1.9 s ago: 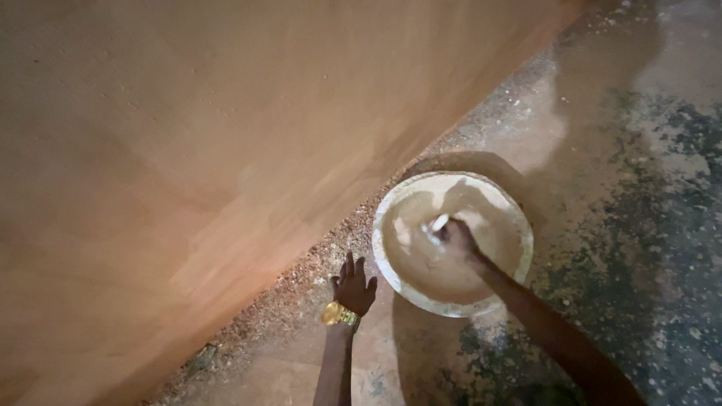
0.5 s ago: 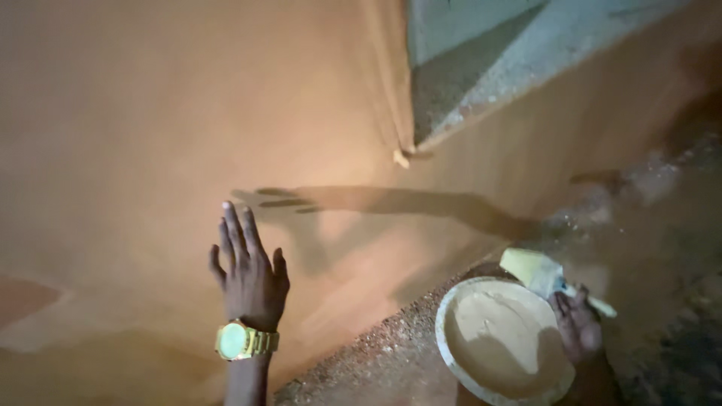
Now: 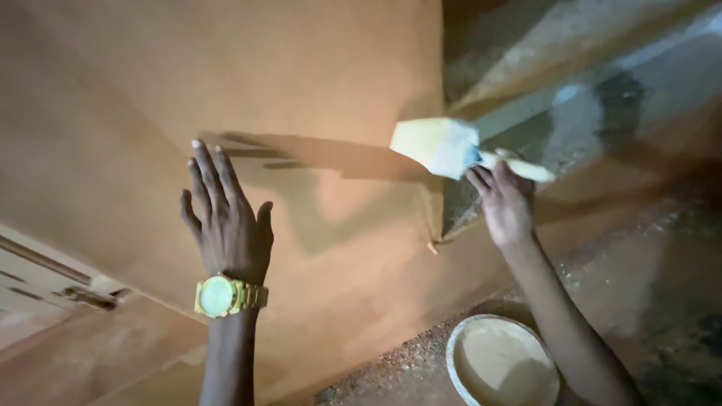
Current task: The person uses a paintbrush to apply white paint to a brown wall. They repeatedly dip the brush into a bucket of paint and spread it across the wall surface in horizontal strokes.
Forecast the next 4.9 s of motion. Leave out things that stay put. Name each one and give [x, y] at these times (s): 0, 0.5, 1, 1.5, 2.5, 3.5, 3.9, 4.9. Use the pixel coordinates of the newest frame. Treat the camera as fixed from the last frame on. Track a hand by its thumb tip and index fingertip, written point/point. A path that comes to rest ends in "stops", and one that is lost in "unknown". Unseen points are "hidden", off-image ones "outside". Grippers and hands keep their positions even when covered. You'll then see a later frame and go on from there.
wide white-handled paintbrush: [465, 155] [376, 58] [444, 53] [284, 77] [254, 90] [357, 50] [283, 55] [320, 98]
left hand: [271, 205]/[214, 150] [238, 153]/[153, 67] [233, 145]/[135, 62] [210, 146]/[100, 54] [215, 138]/[111, 52] [224, 139]/[119, 43] [220, 138]/[117, 42] [265, 134]/[184, 36]
right hand: [503, 168]/[500, 152] [410, 71]/[413, 58] [432, 80]/[441, 53] [290, 106]/[297, 84] [264, 120]/[253, 87] [352, 73]/[360, 43] [301, 79]/[316, 57] [327, 125]/[327, 102]

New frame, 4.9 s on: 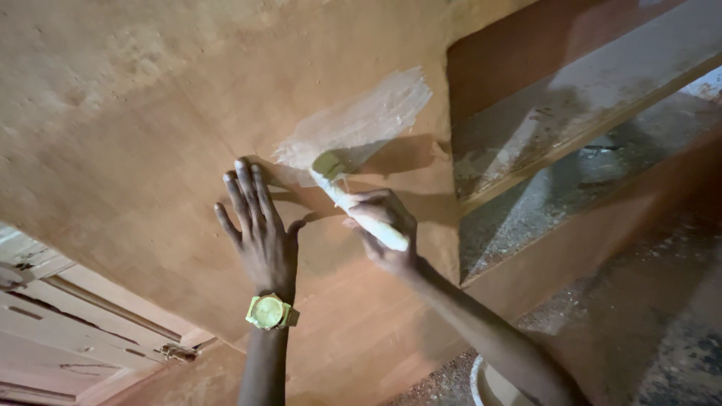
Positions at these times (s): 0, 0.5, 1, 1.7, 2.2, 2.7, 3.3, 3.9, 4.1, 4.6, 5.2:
wide white-handled paintbrush: [352, 205] [430, 132] [363, 167] [419, 112] [308, 185] [388, 100] [328, 170] [387, 137] [441, 120] [315, 219] [443, 131]
left hand: [304, 222]/[250, 168] [305, 220]/[243, 169] [294, 222]/[227, 169] [274, 223]/[206, 171] [272, 219]/[196, 169] [260, 217]/[187, 162] [266, 218]/[192, 164] [264, 223]/[192, 173] [263, 222]/[194, 172] [266, 228]/[200, 175] [273, 231]/[214, 181]
right hand: [358, 221]/[359, 210] [442, 146]/[455, 134] [357, 179]/[362, 167] [421, 131]/[437, 120] [310, 199]/[311, 187] [402, 112]/[414, 101] [327, 176]/[325, 162] [399, 147]/[412, 135] [437, 136]/[454, 127] [315, 235]/[321, 225] [444, 147]/[460, 138]

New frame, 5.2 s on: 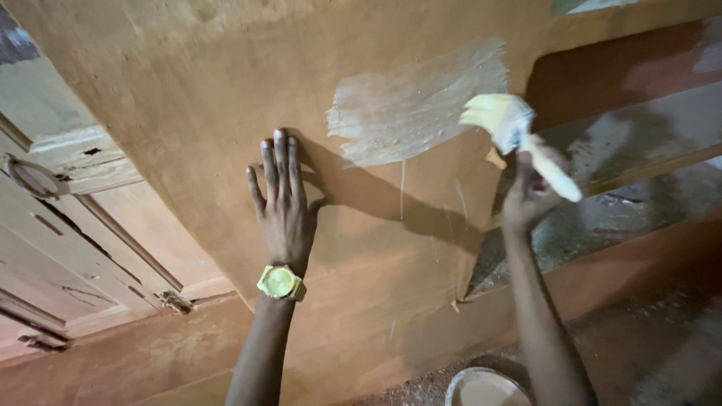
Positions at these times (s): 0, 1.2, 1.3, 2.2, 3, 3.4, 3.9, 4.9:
wide white-handled paintbrush: [523, 140] [522, 136] [514, 139] [503, 136] [388, 177] [516, 142] [370, 188] [374, 174]
left hand: [327, 203]/[288, 141] [336, 202]/[295, 138] [338, 203]/[298, 139] [327, 200]/[284, 139] [331, 204]/[282, 143] [328, 202]/[281, 143] [326, 200]/[278, 138] [328, 194]/[275, 133]
right hand: [520, 156]/[539, 150] [513, 152]/[532, 149] [502, 151]/[516, 149] [494, 153]/[512, 148] [398, 191]/[407, 180] [506, 156]/[522, 151] [370, 203]/[378, 189] [367, 190]/[375, 177]

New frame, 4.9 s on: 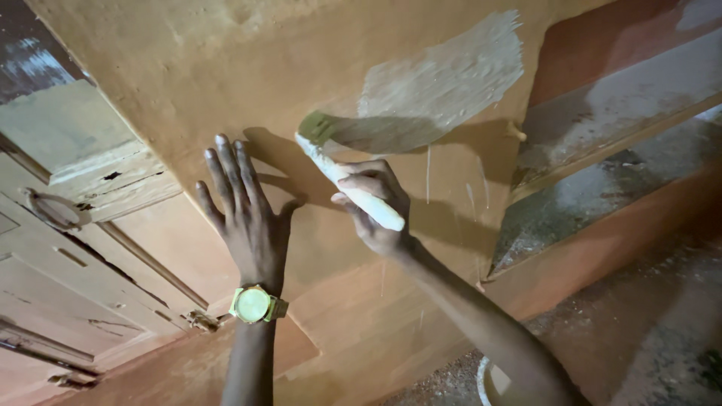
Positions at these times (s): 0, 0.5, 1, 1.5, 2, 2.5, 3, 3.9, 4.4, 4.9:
wide white-handled paintbrush: [344, 177] [430, 115] [380, 155] [375, 142] [448, 159] [373, 199] [459, 173] [457, 172] [394, 216] [428, 166]
left hand: [303, 202]/[235, 145] [306, 203]/[249, 141] [307, 203]/[243, 147] [303, 210]/[242, 153] [313, 215]/[251, 164] [315, 230]/[259, 182] [326, 232]/[275, 191] [319, 239]/[266, 198] stops
right hand: [339, 195]/[346, 180] [434, 132]/[451, 117] [381, 172]/[382, 161] [387, 163]/[397, 150] [438, 169]/[452, 157] [378, 212]/[387, 201] [448, 188]/[456, 180] [461, 184]/[473, 177] [398, 229]/[393, 223] [438, 185]/[449, 171]

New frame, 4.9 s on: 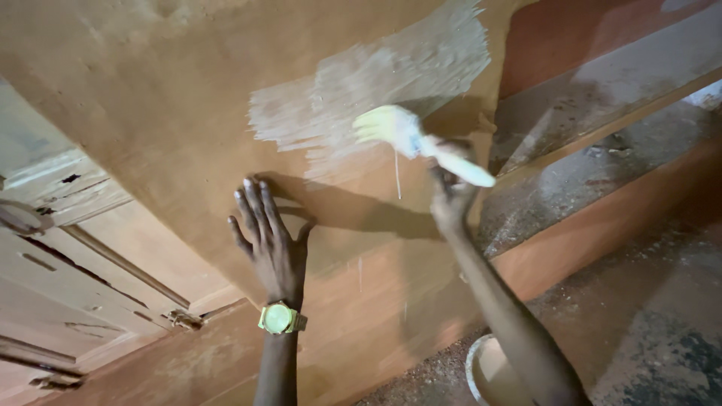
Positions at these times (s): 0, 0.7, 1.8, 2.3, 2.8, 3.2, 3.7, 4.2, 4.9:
wide white-handled paintbrush: [421, 143] [358, 210] [355, 203] [518, 127] [379, 215] [459, 158] [396, 209] [464, 235] [670, 299]
left hand: [315, 223]/[259, 183] [317, 221]/[254, 187] [319, 224]/[264, 187] [330, 220]/[285, 185] [331, 225]/[280, 194] [333, 222]/[283, 193] [332, 225]/[278, 197] [394, 237]/[349, 209] [555, 290]/[530, 246]
right hand: [431, 162]/[442, 148] [359, 224]/[360, 215] [364, 220]/[366, 206] [514, 140]/[531, 133] [388, 232]/[390, 223] [469, 168]/[476, 159] [388, 225]/[394, 216] [463, 248]/[473, 241] [657, 305]/[670, 302]

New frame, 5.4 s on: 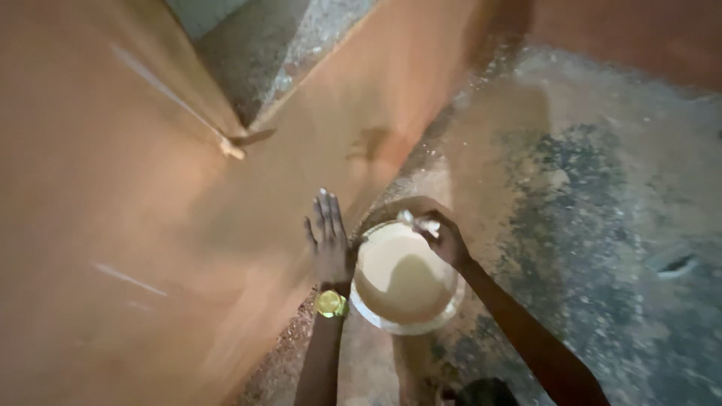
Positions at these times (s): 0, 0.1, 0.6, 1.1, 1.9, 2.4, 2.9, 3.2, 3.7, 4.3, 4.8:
wide white-handled paintbrush: [417, 223] [420, 245] [426, 259] [419, 270] [442, 202] [260, 20] outside outside outside outside outside
left hand: [369, 237]/[330, 197] [373, 254]/[338, 215] [373, 277]/[352, 237] [368, 280]/[344, 240] [222, 247]/[135, 202] outside unknown
right hand: [419, 230]/[419, 219] [420, 252]/[419, 243] [425, 265]/[427, 257] [419, 273]/[421, 264] [463, 210]/[458, 202] [310, 27]/[301, 1] outside outside outside outside outside

